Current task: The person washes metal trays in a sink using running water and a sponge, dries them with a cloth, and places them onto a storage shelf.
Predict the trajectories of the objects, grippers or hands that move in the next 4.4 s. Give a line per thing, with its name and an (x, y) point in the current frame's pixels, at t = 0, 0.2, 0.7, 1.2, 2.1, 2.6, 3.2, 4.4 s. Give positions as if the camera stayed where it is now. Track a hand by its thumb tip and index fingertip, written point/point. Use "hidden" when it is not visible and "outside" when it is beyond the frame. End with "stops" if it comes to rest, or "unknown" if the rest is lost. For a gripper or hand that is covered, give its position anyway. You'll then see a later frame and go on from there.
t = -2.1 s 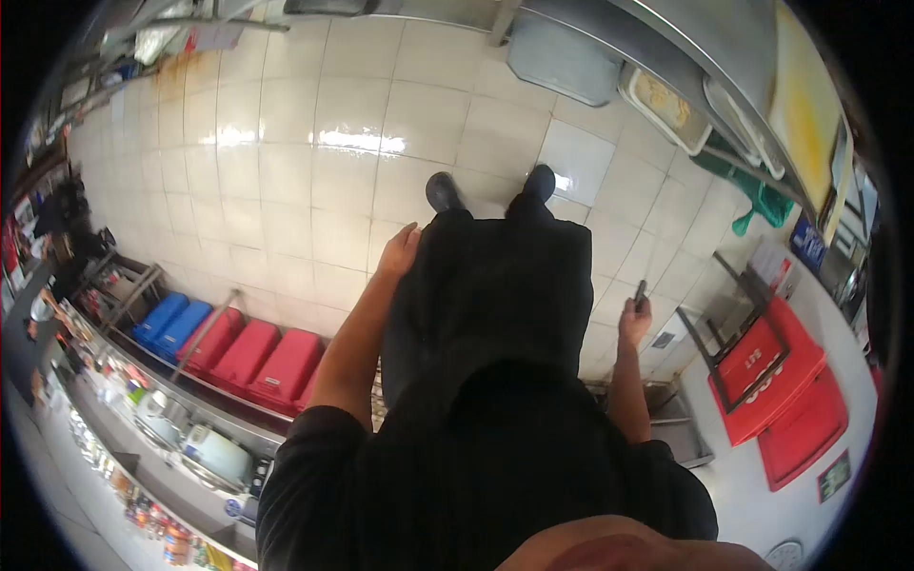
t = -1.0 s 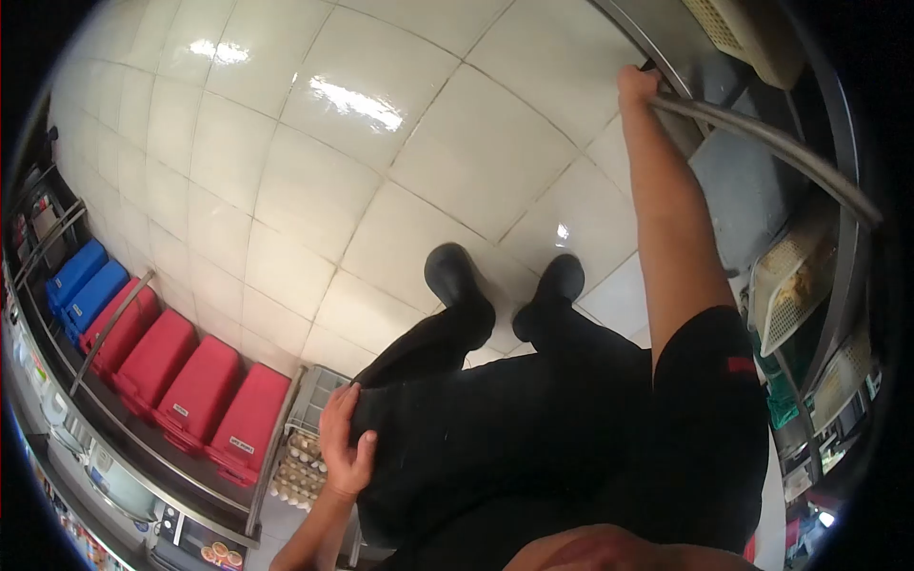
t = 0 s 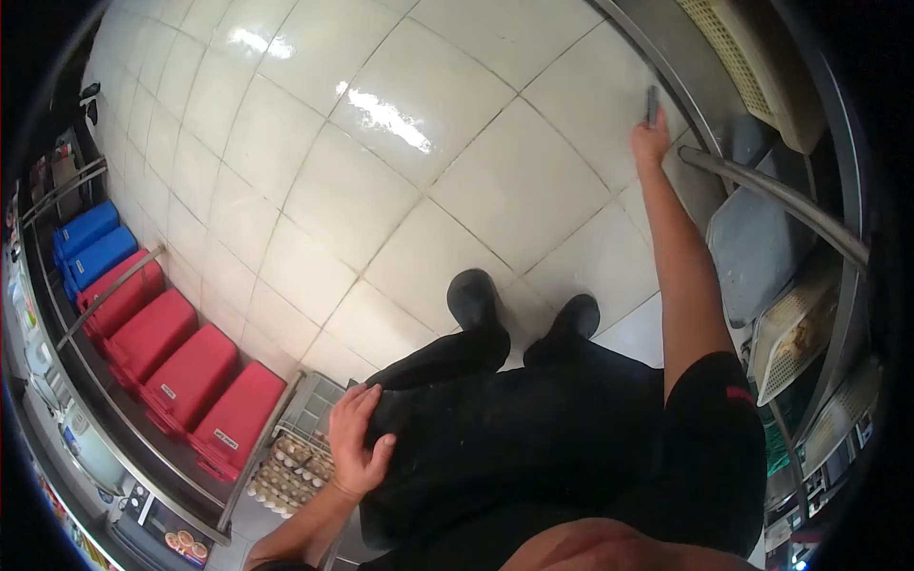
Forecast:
black-handled chef's knife: (653, 97) (624, 65) outside (499, 63) outside hidden (197, 1) outside
broccoli floret: hidden hidden hidden hidden (264, 26) (264, 26) (264, 26) (110, 36)
left hand: (397, 436)/(374, 392) (390, 429)/(367, 387) (393, 422)/(366, 381) (401, 454)/(381, 417) (320, 546)/(302, 512) (123, 366)/(136, 344) (187, 30)/(188, 48) unknown
right hand: (645, 119)/(656, 105) (672, 100)/(679, 102) (565, 31)/(561, 7) (548, 125)/(541, 94) outside unknown

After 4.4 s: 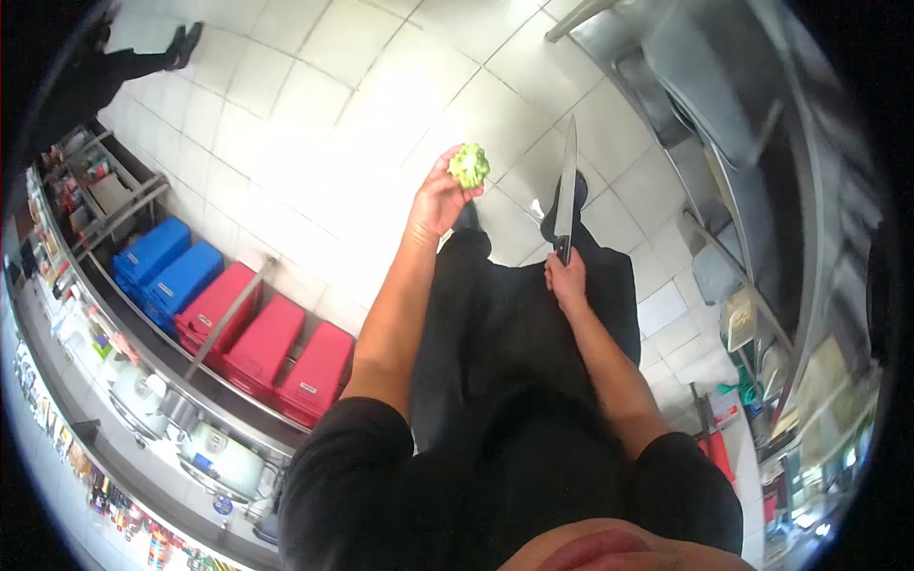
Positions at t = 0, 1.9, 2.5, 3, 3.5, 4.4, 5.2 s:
black-handled chef's knife: (567, 193) (729, 465) hidden hidden hidden (794, 432) (794, 432)
shiny metal tray: (715, 271) (715, 271) (715, 271) (715, 271) (717, 266) (653, 432) (651, 495)
left hand: (456, 177)/(464, 147) (814, 493)/(818, 499) unknown
right hand: (550, 254)/(553, 257) (710, 494)/(712, 494) unknown

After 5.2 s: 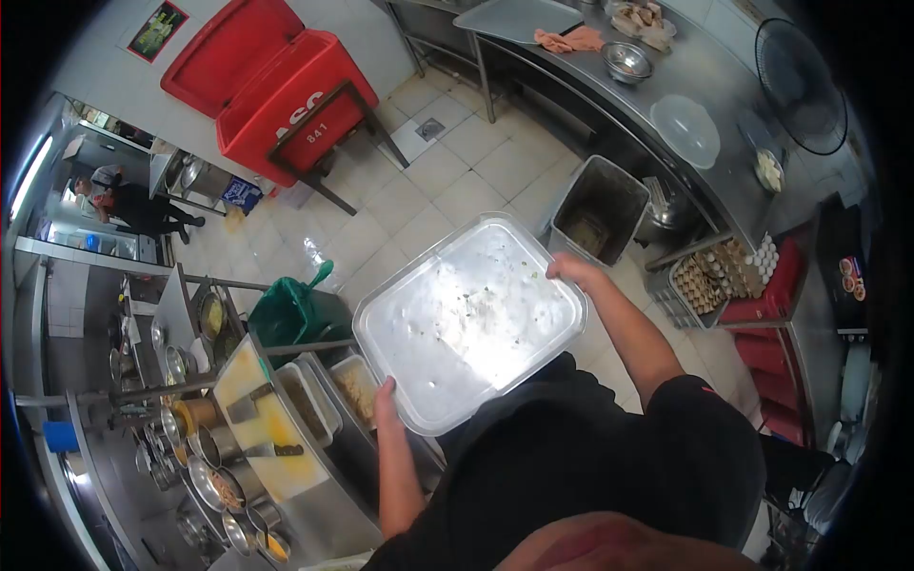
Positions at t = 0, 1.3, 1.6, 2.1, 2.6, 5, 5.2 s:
shiny metal tray: (468, 323) (372, 42) (369, 12) outside outside outside outside
dull metal tray: (517, 19) outside outside outside outside outside outside
left hand: (392, 376)/(400, 369) (321, 59)/(328, 63) (324, 25)/(333, 29) outside outside outside outside
right hand: (550, 275)/(543, 272) (501, 33)/(498, 34) (491, 20)/(487, 21) outside outside outside outside

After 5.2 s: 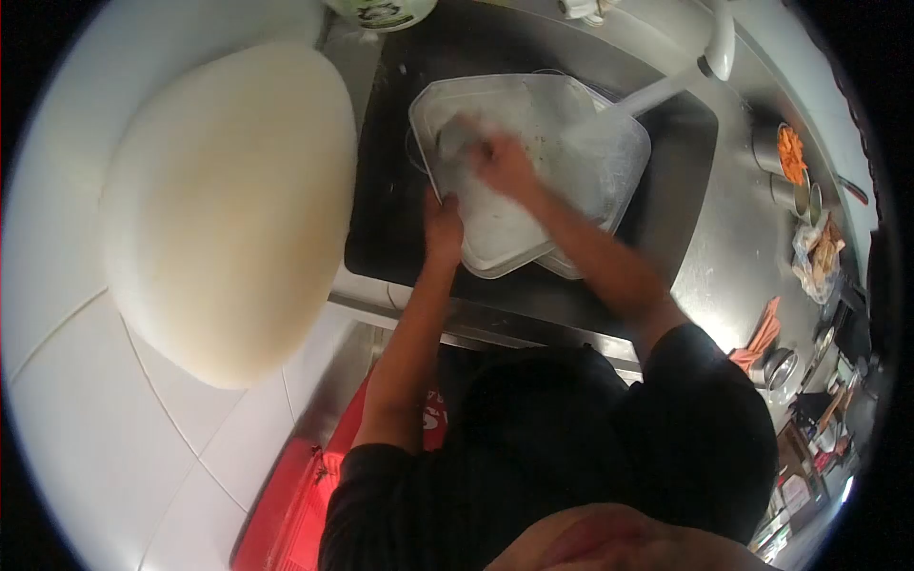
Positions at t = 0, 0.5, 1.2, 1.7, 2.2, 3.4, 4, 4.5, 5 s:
blue-green scouring sponge: (457, 138) (493, 131) (547, 117) (501, 109) (455, 114) (503, 113) (440, 109) (520, 96) (438, 90)
right hand: (470, 143)/(459, 120) (502, 147)/(504, 127) (543, 125)/(552, 111) (502, 113)/(506, 105) (470, 117)/(471, 107) (508, 122)/(508, 106) (447, 109)/(447, 96) (512, 96)/(518, 86) (438, 102)/(435, 81)

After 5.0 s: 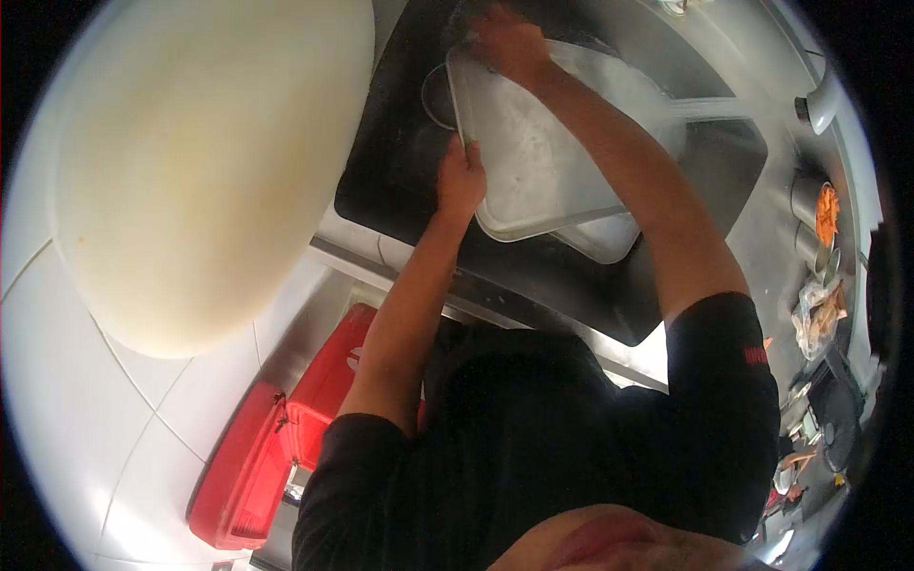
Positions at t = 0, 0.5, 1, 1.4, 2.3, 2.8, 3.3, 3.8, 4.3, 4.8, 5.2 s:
shiny metal tray: (557, 140) (553, 136) (554, 139) (552, 139) (568, 159) (556, 163) (541, 160) (554, 177) (560, 181) (559, 182) (566, 195)
blue-green scouring sponge: (481, 31) (621, 94) (543, 177) (486, 200) (667, 52) (608, 161) (595, 100) (556, 91) (616, 126) (513, 182) (534, 227)
left hand: (473, 143)/(466, 137) (471, 139)/(465, 137) (457, 132)/(458, 135) (450, 134)/(454, 137) (496, 148)/(476, 155) (472, 155)/(462, 159) (452, 150)/(451, 156) (478, 159)/(463, 163) (487, 163)/(470, 159) (470, 157)/(461, 153) (471, 154)/(466, 150)
right hand: (479, 44)/(480, 21) (603, 77)/(615, 74) (545, 188)/(549, 170) (482, 233)/(495, 187) (660, 66)/(662, 49) (602, 157)/(609, 154) (590, 98)/(595, 94) (547, 85)/(551, 81) (613, 110)/(619, 110) (527, 200)/(529, 179) (523, 280)/(540, 224)

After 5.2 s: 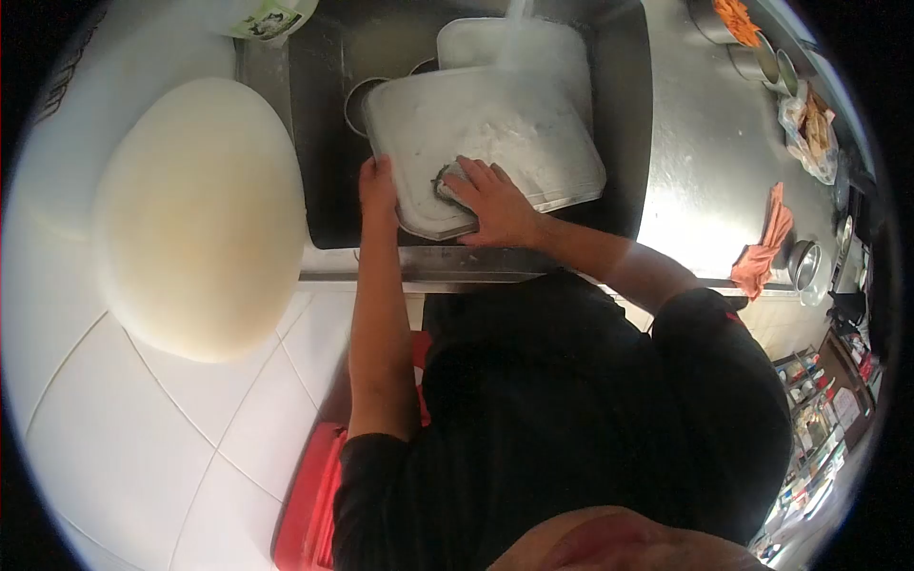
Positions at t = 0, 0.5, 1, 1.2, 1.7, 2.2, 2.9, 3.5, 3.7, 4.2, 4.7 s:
shiny metal tray: (483, 147) (479, 93) (460, 138) (453, 137) (392, 151) (421, 157) (380, 161) (381, 152) (404, 142) (653, 104) (699, 216)
blue-green scouring sponge: (453, 183) (468, 3) (494, 77) (497, 64) hidden hidden hidden hidden hidden hidden hidden
left hand: (385, 157)/(386, 156) (378, 143)/(387, 146) (405, 164)/(399, 156) (397, 169)/(391, 159) (332, 219)/(325, 203) (336, 243)/(323, 221) (314, 256)/(311, 243) (312, 242)/(310, 232) (321, 214)/(319, 202) (425, 158)/(423, 146) (437, 170)/(434, 157)
right hand: (470, 231)/(455, 178) (469, 30)/outside (490, 93)/(493, 83) (485, 68)/(497, 61) outside (516, 14)/outside (459, 14)/(463, 3) (507, 84)/(506, 89) (551, 112)/(547, 115) (784, 152)/(793, 131) (712, 319)/(715, 310)

